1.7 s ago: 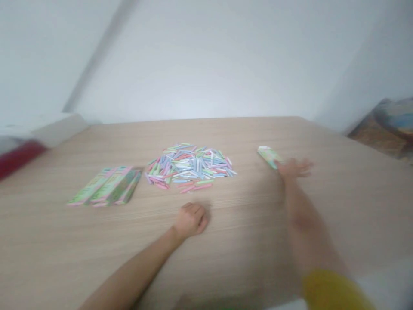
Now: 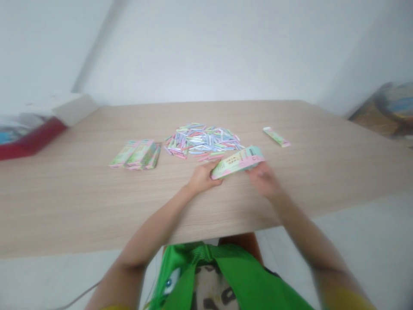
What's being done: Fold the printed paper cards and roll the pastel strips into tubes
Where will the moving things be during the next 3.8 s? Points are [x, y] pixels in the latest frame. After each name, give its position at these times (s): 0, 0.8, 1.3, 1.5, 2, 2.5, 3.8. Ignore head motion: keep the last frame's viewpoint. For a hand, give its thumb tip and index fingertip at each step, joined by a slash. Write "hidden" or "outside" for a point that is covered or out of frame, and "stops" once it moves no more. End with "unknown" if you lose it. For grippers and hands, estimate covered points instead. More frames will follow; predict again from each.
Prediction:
green and pink printed card box: [237, 162] [235, 168] [232, 172] [231, 173] [231, 175] [233, 172] [234, 167]
left hand: [220, 179]/[222, 159] [219, 178]/[223, 160] [220, 186]/[231, 171] [221, 190]/[231, 173] [221, 186]/[229, 173] [235, 190]/[228, 168] [221, 181]/[225, 172]
right hand: [259, 168]/[251, 148] [240, 151]/[234, 152] [232, 157]/[228, 159] [233, 159]/[229, 160] [237, 164]/[231, 163] [239, 161]/[235, 161] [243, 160]/[237, 154]

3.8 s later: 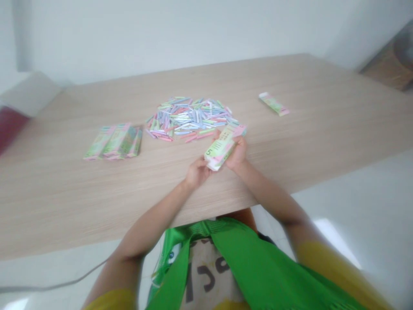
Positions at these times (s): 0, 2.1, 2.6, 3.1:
green and pink printed card box: [223, 146] [234, 138] stops
left hand: [210, 163]/[215, 153] [218, 171]/[221, 155] [214, 167]/[216, 157] [213, 165]/[216, 156]
right hand: [233, 137]/[225, 130] [224, 152]/[220, 141] unknown

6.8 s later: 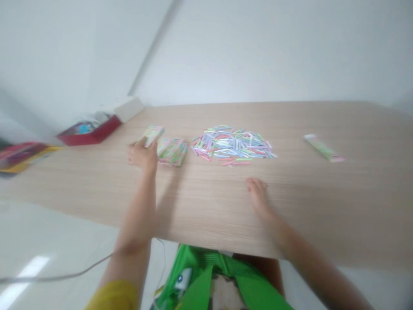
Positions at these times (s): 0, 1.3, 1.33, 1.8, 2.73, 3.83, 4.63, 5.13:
green and pink printed card box: [152, 135] [157, 148] stops
green and pink printed card box: [323, 148] [322, 146] [321, 146] [322, 143] [311, 162] [224, 169] [228, 177] [239, 185]
left hand: [155, 142]/[145, 139] [200, 172]/[204, 174] [199, 171]/[204, 174] [205, 176]/[207, 179] [204, 174]/[206, 176] [230, 159]/[232, 161] [222, 163]/[238, 177] [236, 166]/[252, 185]
right hand: [250, 182]/[245, 182] [323, 160]/[349, 154] [325, 159]/[350, 154] [318, 151]/[352, 149] [308, 175]/[328, 171] [228, 184]/[234, 169] [242, 176]/[242, 170] [244, 173]/[239, 176]

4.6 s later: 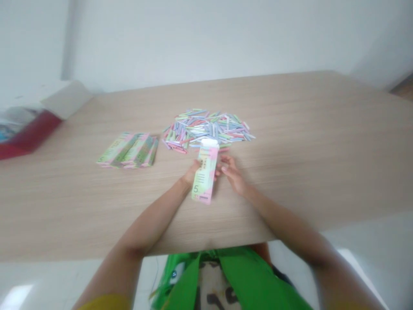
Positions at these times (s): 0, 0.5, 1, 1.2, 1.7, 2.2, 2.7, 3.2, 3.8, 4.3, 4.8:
green and pink printed card box: [205, 172] [220, 177] [232, 172] [232, 170] [238, 165] [243, 166] [248, 165] [247, 167] [250, 165] [253, 164] [259, 164]
left hand: [197, 156]/[218, 166] [213, 157]/[234, 172] [228, 184]/[232, 176] [226, 177]/[228, 175] [231, 181]/[229, 174] [222, 176]/[237, 180] [227, 180]/[235, 166] [229, 181]/[235, 178] [230, 188]/[242, 190] [231, 182]/[237, 182] [235, 186]/[241, 193]
right hand: [221, 168]/[221, 159] [224, 163]/[219, 166] [243, 158]/[237, 147] [238, 159]/[235, 153] [236, 152]/[238, 157] [254, 159]/[242, 145] [267, 147]/[254, 149] [261, 150]/[249, 152] [263, 149]/[251, 148] [274, 153]/[259, 153] [265, 165]/[249, 159]

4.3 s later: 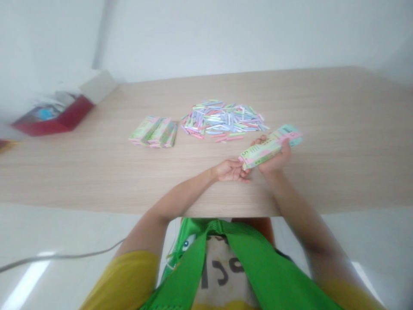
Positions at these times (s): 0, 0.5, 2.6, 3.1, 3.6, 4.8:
green and pink printed card box: [270, 148] [276, 147] [238, 153] [155, 129] hidden [143, 129]
left hand: [247, 164]/[252, 165] [249, 169]/[255, 175] [221, 169]/[222, 148] [151, 139]/[152, 125] unknown
right hand: [291, 138]/[276, 138] [283, 143]/[268, 140] [257, 149]/[251, 146] [250, 155]/[255, 145] [258, 154]/[264, 143] [255, 154]/[258, 147]

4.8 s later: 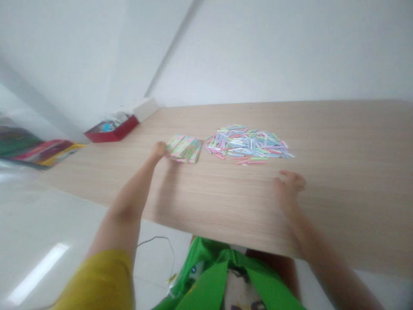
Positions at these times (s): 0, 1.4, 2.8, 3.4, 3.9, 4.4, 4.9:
pink paper tube: hidden [257, 162] [257, 162] [257, 162] [255, 163] [265, 160] [272, 160]
left hand: [169, 141]/[171, 145] [220, 158]/[222, 157] [230, 158]/[226, 155] [229, 159]/[225, 157] [228, 160]/[224, 158] stops
right hand: [276, 180]/[280, 173] [283, 164]/[287, 160] [272, 165]/[276, 156] [257, 167]/[259, 164] [254, 168]/[255, 167] [259, 166]/[259, 165] [265, 158]/[263, 166]

